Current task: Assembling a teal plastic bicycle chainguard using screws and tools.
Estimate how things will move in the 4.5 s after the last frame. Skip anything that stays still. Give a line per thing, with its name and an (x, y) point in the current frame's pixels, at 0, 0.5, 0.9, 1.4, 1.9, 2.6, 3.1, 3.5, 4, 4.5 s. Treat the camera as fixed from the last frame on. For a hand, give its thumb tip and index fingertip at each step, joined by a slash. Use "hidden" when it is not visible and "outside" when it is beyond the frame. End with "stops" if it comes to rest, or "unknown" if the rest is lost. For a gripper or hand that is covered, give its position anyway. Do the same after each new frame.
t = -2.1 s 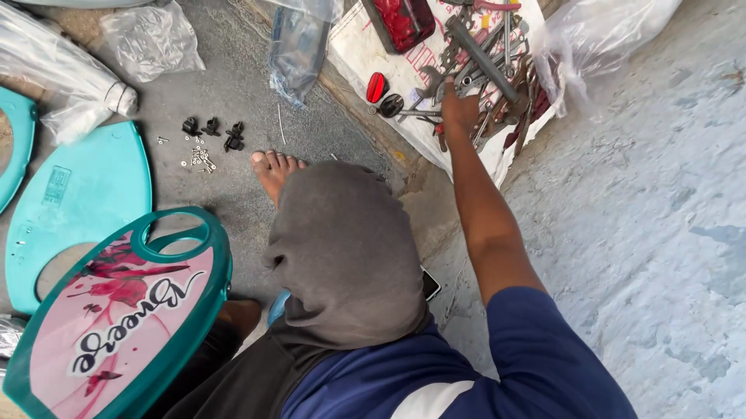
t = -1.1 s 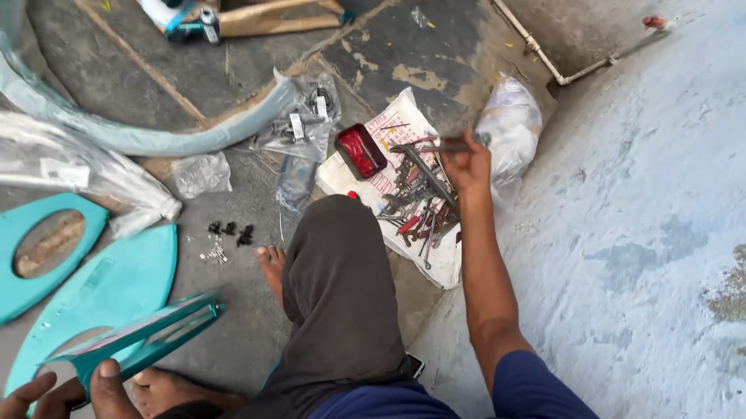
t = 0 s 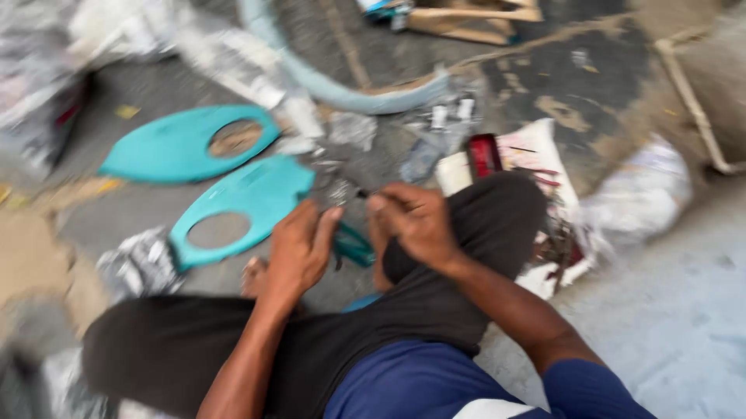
teal chainguard with pink Breeze graphic: (347, 242) (353, 231) (341, 211) (314, 215) (308, 222) (300, 218) (300, 222) (302, 219) (307, 228) (308, 228)
silver slip-joint pliers: (361, 196) (386, 163) (396, 199) (402, 261) (396, 253) (353, 245) (349, 243) (348, 247) (364, 241) (371, 246)
left hand: (334, 212)/(316, 227) (350, 223)/(348, 220) (335, 213)/(324, 191) (294, 205)/(294, 205) (293, 205)/(292, 212) (293, 207)/(290, 218) (293, 210)/(288, 219) (293, 208)/(290, 219) stops
right hand: (378, 203)/(374, 204) (408, 175)/(392, 176) (407, 201)/(373, 186) (420, 288)/(421, 275) (389, 268)/(374, 261) (389, 279)/(349, 267) (385, 268)/(338, 259) (371, 275)/(332, 266) (355, 261)/(359, 247) (359, 264)/(369, 267)

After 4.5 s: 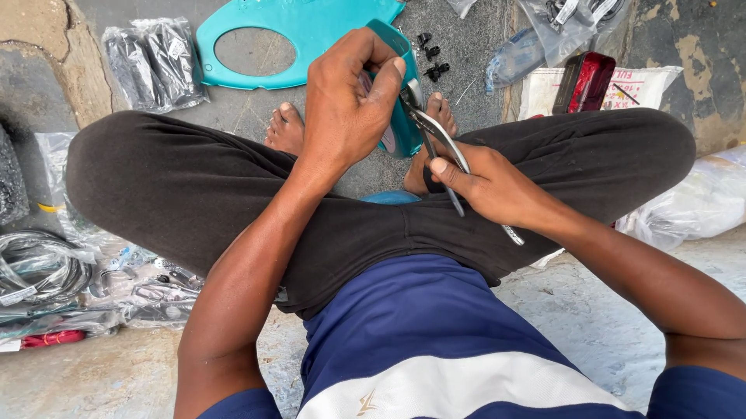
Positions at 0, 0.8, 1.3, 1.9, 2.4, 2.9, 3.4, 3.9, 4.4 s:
teal chainguard with pink Breeze graphic: (400, 95) (394, 99) (397, 98) (401, 102) (402, 100) (404, 70) (411, 38) (430, 24) (411, 22)
silver slip-joint pliers: (449, 151) (464, 157) (464, 154) (457, 136) (455, 134) (521, 135) (515, 136) stops
green-handled screwdriver: hidden hidden hidden hidden hidden hidden hidden (492, 147) (469, 58)
left hand: (396, 65)/(389, 77) (391, 62)/(384, 76) (390, 62)/(385, 76) (397, 67)/(389, 80) (393, 64)/(386, 77) (392, 53)/(379, 65) (381, 30)/(370, 41) (408, 5)/(378, 28) (396, 33)/(387, 42)
right hand: (431, 166)/(432, 173) (447, 166)/(437, 188) (452, 171)/(446, 170) (436, 151)/(448, 163) (437, 152)/(450, 163) (532, 146)/(533, 148) (539, 145)/(550, 145) (503, 151)/(508, 154) (459, 59)/(462, 57)

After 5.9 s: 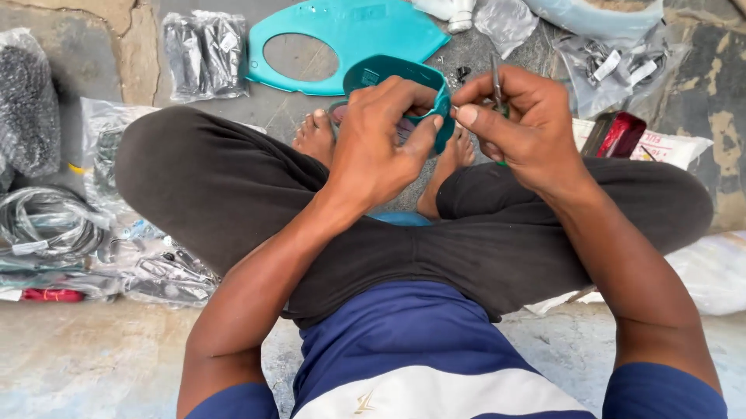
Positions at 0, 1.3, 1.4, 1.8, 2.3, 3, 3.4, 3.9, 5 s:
teal chainguard with pink Breeze graphic: (396, 91) (390, 86) (390, 86) (391, 91) (422, 90) (430, 90) (436, 99) (447, 93) (462, 119)
green-handled screwdriver: (499, 105) (488, 107) (489, 107) (491, 112) (519, 147) (522, 150) (513, 141) (495, 142) (521, 175)
small silver screw: (452, 112) (445, 116) (447, 116) (444, 119) (458, 115) (462, 116) (459, 114) (455, 111) (487, 144)
left hand: (438, 125)/(434, 108) (439, 129)/(436, 115) (442, 130)/(438, 113) (442, 131)/(431, 120) (453, 125)/(442, 120) (458, 126)/(448, 125) (450, 120)/(438, 114) (453, 120)/(438, 114) (477, 155)/(473, 151)
right hand: (465, 111)/(460, 101) (452, 118)/(460, 106) (455, 116)/(460, 104) (465, 120)/(459, 88) (524, 168)/(523, 145) (533, 177)/(514, 149) (510, 156)/(510, 133) (485, 155)/(487, 167) (506, 203)/(504, 183)

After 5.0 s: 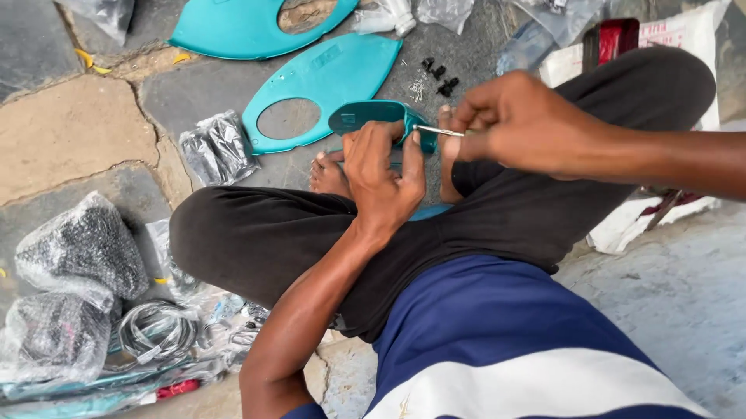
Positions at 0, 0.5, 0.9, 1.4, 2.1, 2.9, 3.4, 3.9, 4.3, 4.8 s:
teal chainguard with pink Breeze graphic: (382, 119) (377, 125) (375, 127) (384, 125) (377, 125) (368, 118) (370, 120) (286, 121) (319, 115) (318, 117)
green-handled screwdriver: (464, 135) (468, 144) (462, 147) (479, 146) (463, 145) (451, 140) (429, 136) (454, 99) (465, 84) (509, 123)
small silver screw: (415, 127) (413, 134) (408, 139) (412, 141) (407, 135) (393, 131) (393, 127) hidden hidden hidden
left hand: (413, 140)/(406, 138) (418, 142)/(408, 138) (414, 145)/(403, 147) (414, 145)/(405, 141) (409, 142)/(400, 140) (398, 138)/(388, 136) (396, 130)/(384, 128) (230, 114)/(225, 115) (250, 144)/(251, 140) (294, 146)/(299, 146)
right hand: (463, 166)/(454, 149) (467, 154)/(458, 128) (458, 163)/(446, 144) (454, 148)/(446, 130) (448, 158)/(446, 145) (437, 155)/(434, 136) (423, 141)/(425, 133) unknown

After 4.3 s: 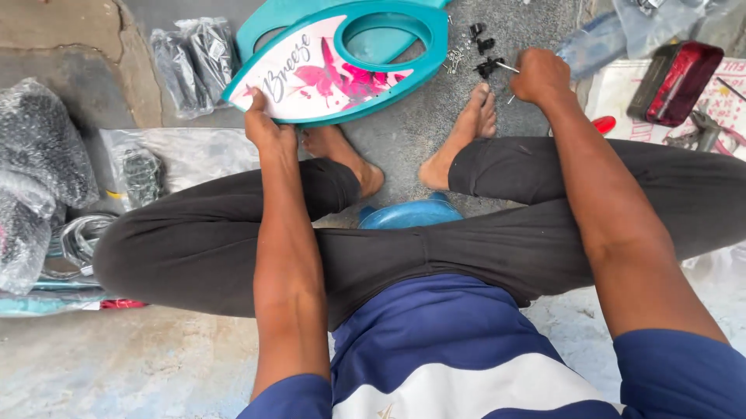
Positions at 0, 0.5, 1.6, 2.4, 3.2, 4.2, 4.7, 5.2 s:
teal chainguard with pink Breeze graphic: (338, 64) (335, 64) (406, 27) (562, 154) (559, 164) (236, 142) (98, 27) (109, 26)
green-handled screwdriver: (513, 70) (541, 127) (521, 143) stops
black plastic clip: (477, 30) (477, 30) (477, 30) (477, 30) (477, 30) (477, 30) (477, 30) (490, 19)
thin metal pin: (518, 92) (518, 92) hidden (662, 285) (597, 273) hidden hidden hidden
left hand: (248, 83)/(248, 74) (300, 94)/(305, 92) (413, 104)/(424, 75) (527, 240)/(551, 219) (539, 251)/(554, 240) (203, 220)/(209, 190) (95, 92)/(79, 46) (170, 107)/(153, 66)
right hand: (514, 78)/(517, 67) (535, 110)/(545, 101) outside (646, 274)/(732, 243) (617, 282)/(617, 274) unknown

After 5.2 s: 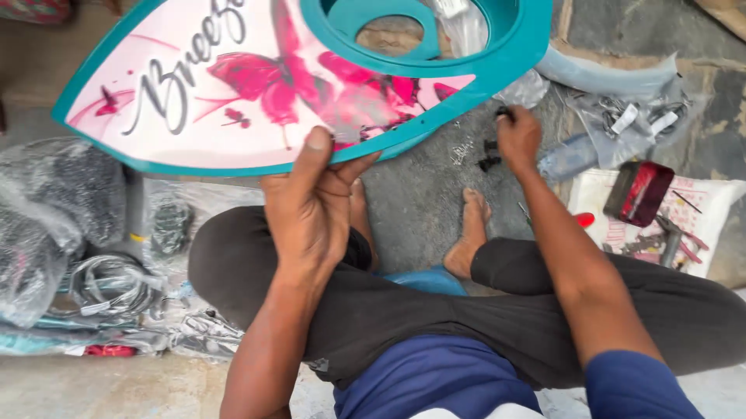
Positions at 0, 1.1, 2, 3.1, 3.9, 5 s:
teal chainguard with pink Breeze graphic: (297, 76) (395, 174) (402, 164) (279, 148) (333, 95) (395, 152)
black plastic clip: (505, 114) (520, 246) (512, 243) (425, 168) (437, 181) (494, 273)
left hand: (316, 135)/(313, 105) (447, 238)/(463, 213) (449, 232)/(463, 216) (348, 183)/(371, 165) (371, 172)/(392, 150) (440, 236)/(456, 219)
right hand: (504, 114)/(506, 108) (521, 250)/(521, 248) (503, 248)/(526, 270) (518, 128)/(521, 124) (475, 115)/(477, 97) (496, 252)/(495, 229)

